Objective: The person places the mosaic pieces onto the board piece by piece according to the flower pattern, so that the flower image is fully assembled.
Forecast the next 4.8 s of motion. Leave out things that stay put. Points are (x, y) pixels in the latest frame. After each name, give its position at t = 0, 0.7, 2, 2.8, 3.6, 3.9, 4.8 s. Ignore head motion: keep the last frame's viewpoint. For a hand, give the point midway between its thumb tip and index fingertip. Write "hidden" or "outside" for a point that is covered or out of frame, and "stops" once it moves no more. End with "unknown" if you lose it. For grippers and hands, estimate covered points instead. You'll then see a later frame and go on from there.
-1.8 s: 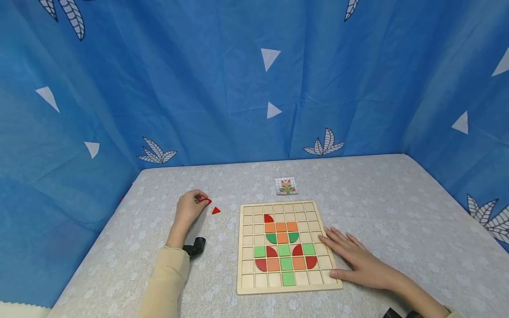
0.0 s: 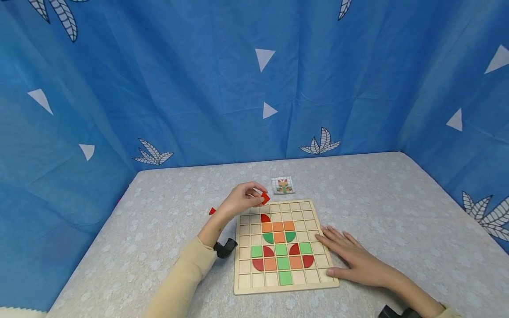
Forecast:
red quarter-circle mosaic piece: (265, 198) (289, 215) stops
left hand: (265, 197) (288, 211) (290, 215) (290, 219) (269, 202) (222, 193) (210, 213)

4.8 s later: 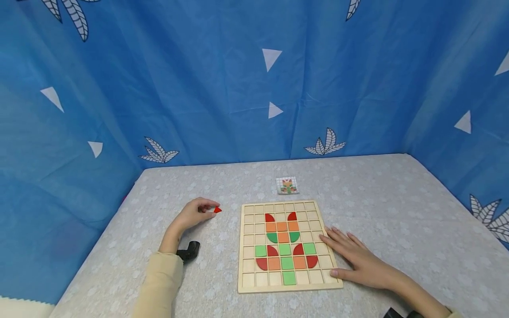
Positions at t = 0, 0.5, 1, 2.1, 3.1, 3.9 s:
red triangular mosaic piece: (217, 209) (217, 210) (218, 207) (277, 211) (281, 215) hidden
left hand: (215, 212) (213, 211) (216, 209) (277, 215) (281, 218) unknown

